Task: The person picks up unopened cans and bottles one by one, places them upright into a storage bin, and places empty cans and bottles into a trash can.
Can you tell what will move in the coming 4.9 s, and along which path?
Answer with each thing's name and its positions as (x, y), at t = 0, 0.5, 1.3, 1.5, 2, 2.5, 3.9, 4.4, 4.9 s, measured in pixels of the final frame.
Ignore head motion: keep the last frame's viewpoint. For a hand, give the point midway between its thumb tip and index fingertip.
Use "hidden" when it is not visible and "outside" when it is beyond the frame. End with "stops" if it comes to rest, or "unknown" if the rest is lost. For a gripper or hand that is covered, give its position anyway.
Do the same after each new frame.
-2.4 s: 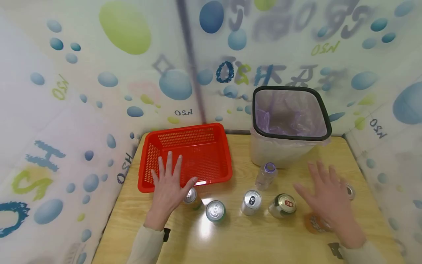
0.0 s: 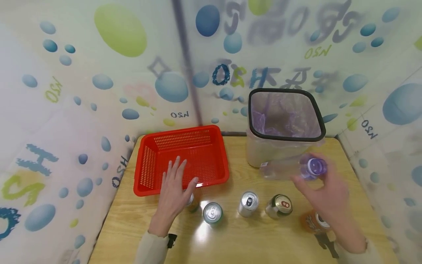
clear plastic bottle with purple top: (294, 169) (321, 126) (283, 118) hidden hidden hidden hidden hidden hidden
white trash can with black rim and purple liner: (284, 128) (284, 128) (284, 128) (284, 128) (284, 128) (283, 129) (273, 137) stops
left hand: (188, 170) (185, 172) (191, 168) (193, 166) (220, 145) (243, 122) (237, 135) stops
right hand: (298, 165) (329, 123) (278, 118) (281, 114) (325, 123) (313, 131) (319, 134) (347, 156) (337, 178)

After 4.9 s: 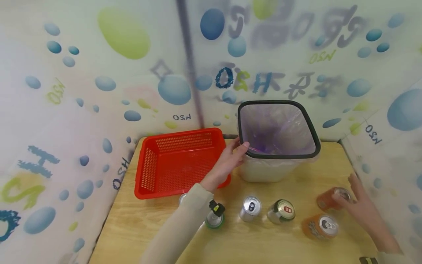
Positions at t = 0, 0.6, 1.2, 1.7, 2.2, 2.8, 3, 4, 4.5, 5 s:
red cola can: (333, 199) (334, 199) (339, 196) (362, 184) (375, 169) (353, 146) (336, 140) (290, 137) (287, 136) (265, 149)
right hand: (341, 183) (333, 189) (331, 191) (358, 178) (383, 160) (357, 137) (339, 132) (287, 131) (280, 132) (279, 132)

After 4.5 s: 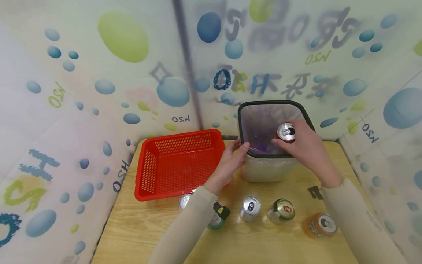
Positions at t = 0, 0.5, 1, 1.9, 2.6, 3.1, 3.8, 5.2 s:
red cola can: (284, 136) (263, 149) stops
orange Fanta can: (320, 225) (320, 225) (320, 225) (320, 225) (320, 225) (320, 225) (320, 225) (318, 212)
right hand: (278, 132) (277, 132) (306, 139) (347, 169) (336, 200) (330, 214) (323, 219) (311, 206)

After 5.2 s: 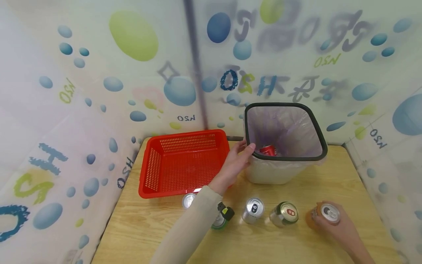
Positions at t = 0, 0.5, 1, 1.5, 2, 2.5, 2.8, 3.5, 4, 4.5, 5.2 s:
orange Fanta can: (323, 216) (350, 205) (374, 186) (361, 164) (336, 134) (303, 122) (284, 128) (264, 148) stops
right hand: (316, 210) (345, 196) (376, 176) (365, 153) (340, 122) (302, 111) (281, 115) (267, 124) (312, 124) (324, 136) (315, 149)

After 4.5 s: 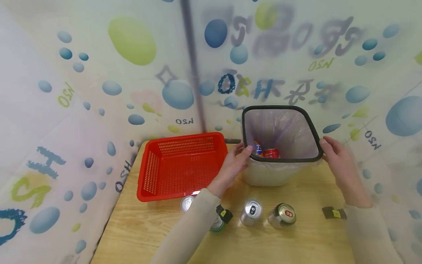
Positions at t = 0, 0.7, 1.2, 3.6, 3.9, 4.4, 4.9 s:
white trash can with black rim and purple liner: (280, 146) (280, 145) (290, 146) (340, 152) stops
left hand: (244, 144) (244, 144) (248, 142) (133, 168) (131, 176) (139, 176) (140, 175)
right hand: (320, 138) (311, 150) (325, 148) (371, 158) (287, 156) (228, 169) (227, 172)

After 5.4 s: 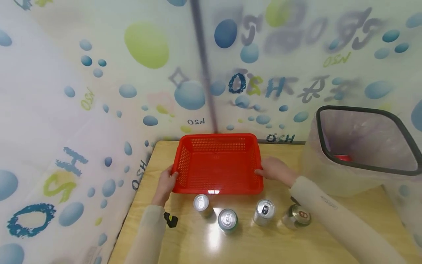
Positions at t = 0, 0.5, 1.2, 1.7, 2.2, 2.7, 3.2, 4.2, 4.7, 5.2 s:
red plastic basket: (218, 164) (234, 165) (237, 167) (238, 167) (238, 166) (242, 165) stops
slim can with silver top: (203, 205) (203, 205) (203, 205) (203, 205) (203, 205) (203, 205) (203, 204) (198, 204) (199, 190) (221, 160)
left hand: (173, 168) (188, 169) (190, 168) (187, 175) (196, 188) (202, 194) (205, 203) (202, 202) (205, 188) (227, 160)
right hand: (256, 175) (273, 178) (275, 177) (275, 177) (277, 177) stops

